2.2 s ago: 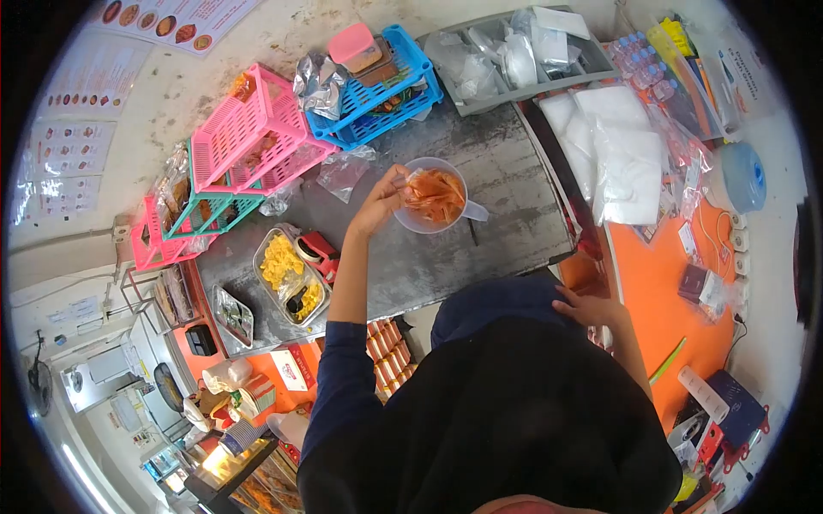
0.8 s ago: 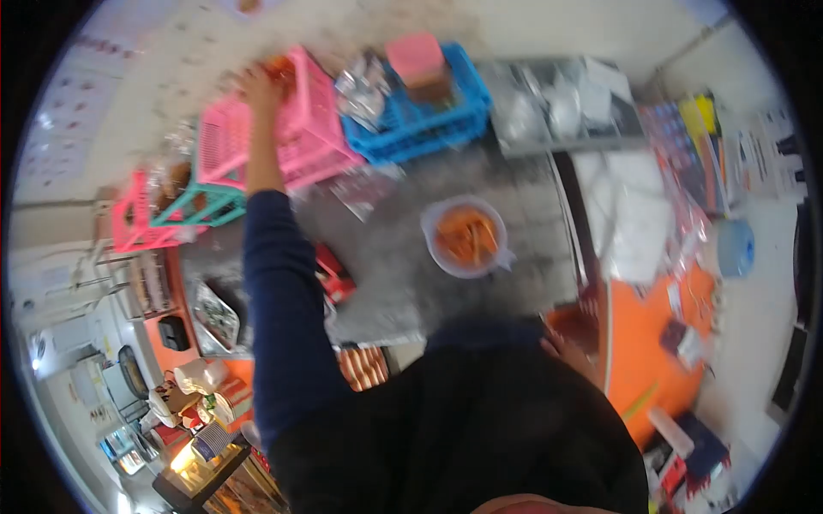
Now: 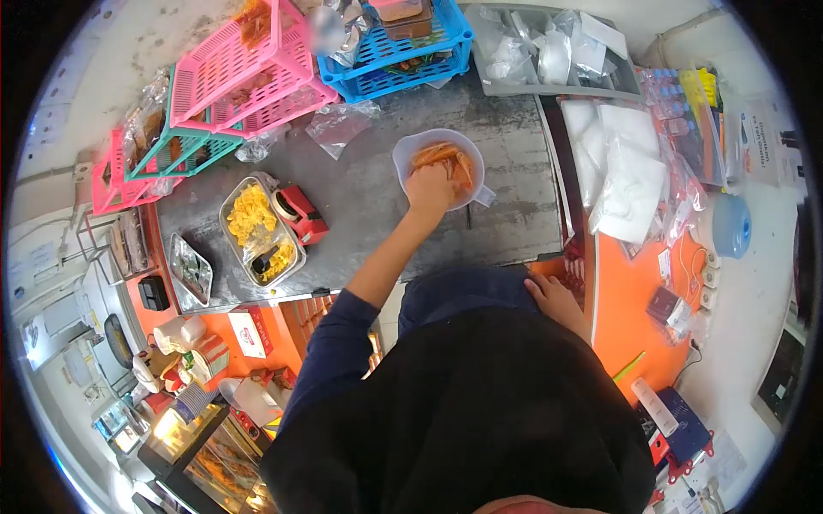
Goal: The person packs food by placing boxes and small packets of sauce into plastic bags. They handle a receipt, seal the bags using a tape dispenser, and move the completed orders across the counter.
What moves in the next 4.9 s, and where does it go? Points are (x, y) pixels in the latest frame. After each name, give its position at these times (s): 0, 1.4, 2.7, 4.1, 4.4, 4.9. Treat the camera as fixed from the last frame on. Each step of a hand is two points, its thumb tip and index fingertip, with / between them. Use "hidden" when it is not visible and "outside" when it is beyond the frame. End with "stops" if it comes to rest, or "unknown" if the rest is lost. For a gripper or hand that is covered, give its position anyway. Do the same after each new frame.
bunch of orange sauce packets: hidden (451, 169) (255, 40) (255, 40) (255, 40) hidden
bunch of orange sauce packets: hidden hidden hidden (443, 172) (443, 162) (229, 39)
left hand: (450, 183)/(438, 180) (455, 178)/(452, 162) (373, 100)/(375, 89) (439, 156)/(442, 151) (440, 170)/(444, 144) (232, 32)/(224, 34)
right hand: (529, 283)/(533, 273) (547, 283)/(551, 272) (525, 283)/(531, 271) (543, 273)/(548, 260) (542, 273)/(545, 260) (538, 269)/(542, 255)

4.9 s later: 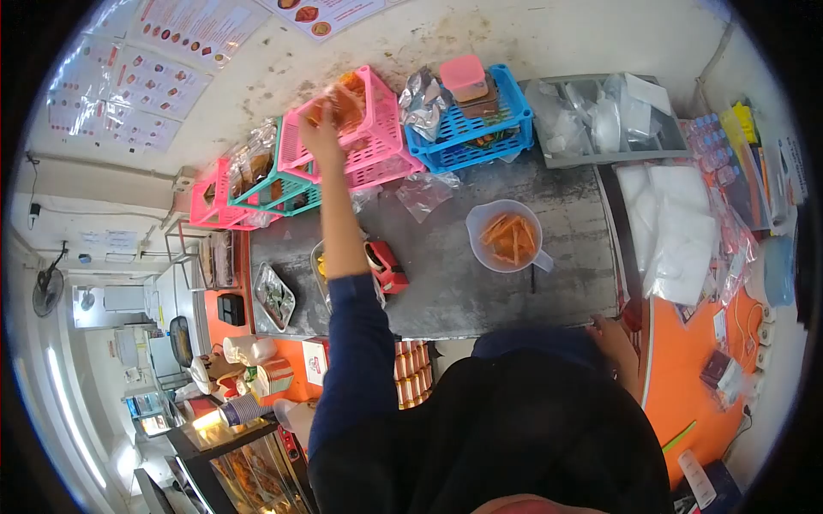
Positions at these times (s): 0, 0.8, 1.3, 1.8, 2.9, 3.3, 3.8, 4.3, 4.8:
orange sauce packet: hidden hidden hidden (498, 232) (478, 221) (493, 231) (496, 236) (496, 238) (481, 234)
orange sauce packet: hidden hidden hidden hidden (511, 234) (520, 237) (517, 235) (526, 228) (579, 217)
left hand: (336, 105)/(329, 104) (505, 259)/(504, 259) (502, 254)/(503, 252) (502, 241)/(506, 231) (489, 233)/(490, 217) (502, 229)/(501, 217) (498, 243)/(496, 229) (492, 233)/(496, 225) (478, 228)/(475, 222)
right hand: (588, 329)/(594, 317) (591, 321)/(598, 310) (598, 336)/(604, 325) (597, 324)/(604, 313) (520, 247)/(511, 202) (525, 237)/(524, 195) (524, 231)/(519, 199) (539, 222)/(542, 198) (588, 213)/(600, 189)

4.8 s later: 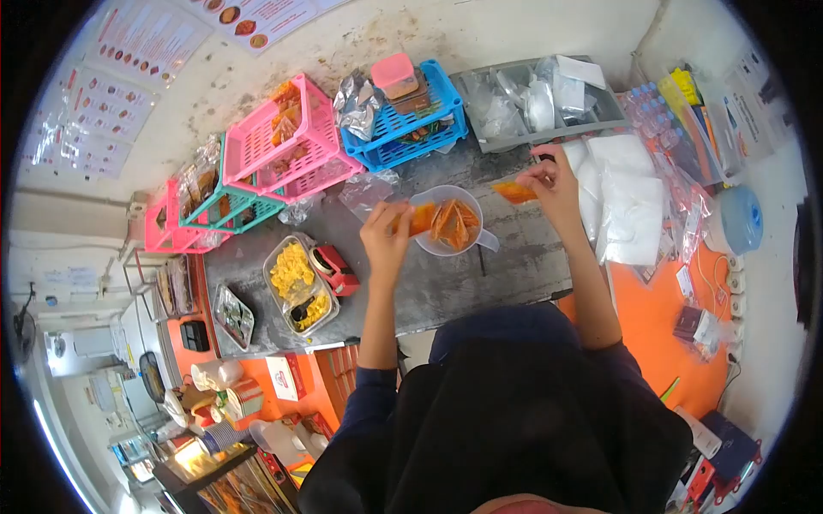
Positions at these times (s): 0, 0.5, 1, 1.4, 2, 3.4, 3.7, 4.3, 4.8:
orange sauce packet: (418, 218) (393, 276) (485, 446) (478, 477) (392, 494) hidden hidden hidden hidden
orange sauce packet: (516, 190) (509, 201) (433, 283) (385, 333) (327, 391) (301, 438) stops
white paper receipt: hidden (330, 456) (330, 456) (330, 456) (330, 456) (330, 456) (330, 456) (307, 463) (375, 279)
black pen: (482, 261) (482, 261) (482, 261) (482, 261) (482, 261) (482, 261) (482, 261) (482, 261) (435, 244)
left hand: (414, 213)/(411, 207) (386, 289)/(379, 284) (474, 462)/(474, 457) (469, 504)/(470, 498) (400, 492)/(393, 490) (365, 484)/(372, 480) (336, 460)/(335, 471) (324, 466)/(305, 465) (391, 302)/(368, 286)
right hand: (521, 182)/(530, 157) (505, 183)/(503, 159) (477, 342)/(473, 340) (429, 385)/(423, 383) (317, 404)/(305, 403) (404, 357)/(412, 352) (475, 262)/(489, 253) (440, 342)/(432, 332) (409, 260)/(408, 268)

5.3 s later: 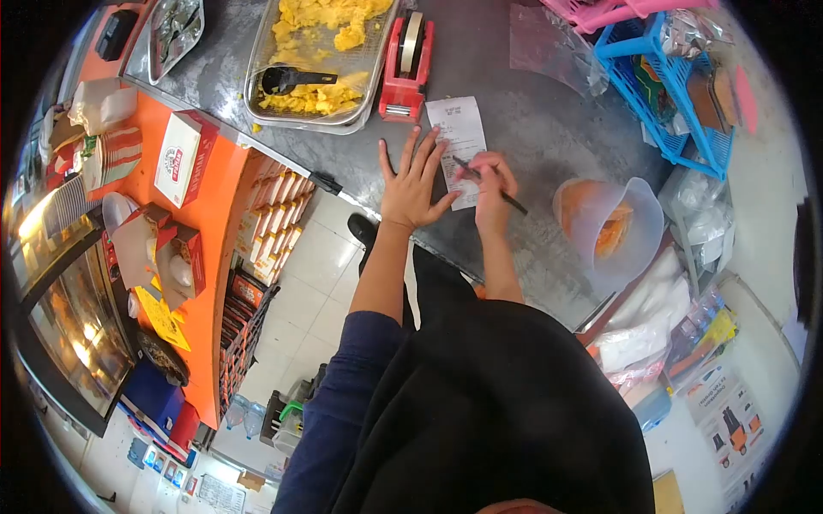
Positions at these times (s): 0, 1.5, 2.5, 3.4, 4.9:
left hand: (461, 192)/(441, 140) (461, 199)/(437, 138) (170, 297)/(179, 286) (193, 295)/(158, 277) (199, 290)/(154, 268)
right hand: (480, 167)/(477, 167) (486, 172)/(487, 169) (155, 230)/(164, 216) (200, 288)/(164, 271) (420, 96)/(434, 100)

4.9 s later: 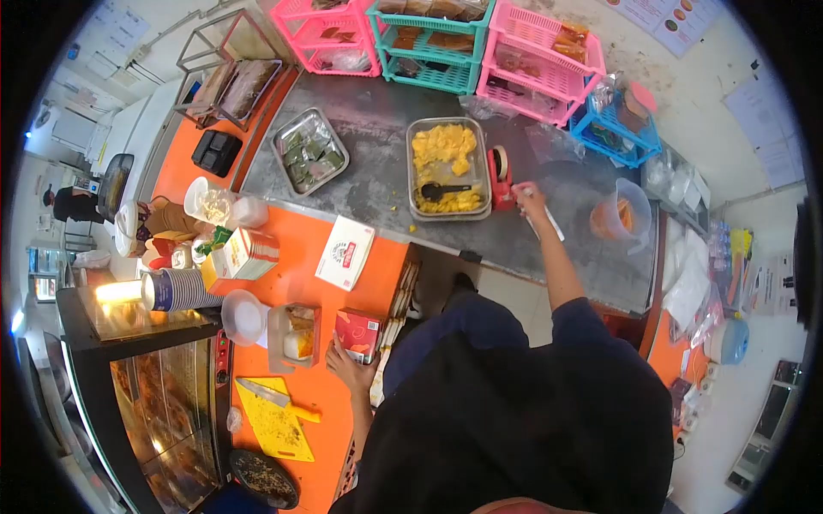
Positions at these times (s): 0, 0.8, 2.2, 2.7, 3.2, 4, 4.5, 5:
red takeaway food box: (356, 335) (447, 255) (535, 253) (543, 247) stops
red takeaway food box: (296, 335) (296, 335) (296, 335) (296, 335) (296, 335) (310, 346) (303, 350) (307, 344)
left hand: (377, 354)/(334, 332) (452, 288)/(423, 251) (519, 278)/(548, 239) (500, 265)/(507, 246) (299, 382)/(285, 388) (309, 369)/(298, 363) (328, 368)/(300, 346) (321, 351)/(299, 342)
right hand: (517, 186)/(521, 187) (507, 212)/(502, 212) (503, 194)/(499, 191) (508, 200)/(503, 200) (414, 230)/(410, 236) (319, 321)/(308, 295) (332, 354)/(293, 343) (321, 331)/(330, 336)

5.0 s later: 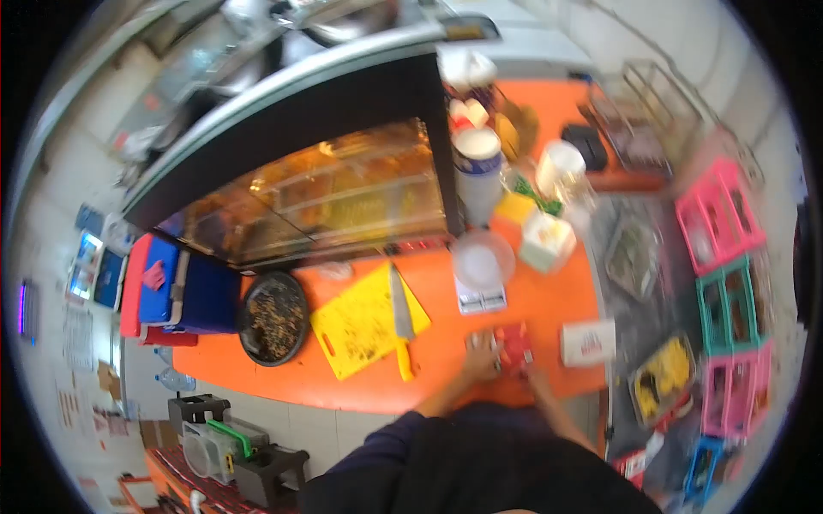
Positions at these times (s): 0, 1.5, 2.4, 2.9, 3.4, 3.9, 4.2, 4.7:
red takeaway food box: (502, 348) (646, 496) (642, 501) (642, 501) hidden hidden hidden hidden
clear plastic bag: hidden hidden outside hidden outside outside outside (248, 508)
left hand: (498, 363)/(500, 339) (626, 496)/(661, 486) outside outside outside outside outside outside
right hand: (524, 358)/(518, 366) outside outside unknown

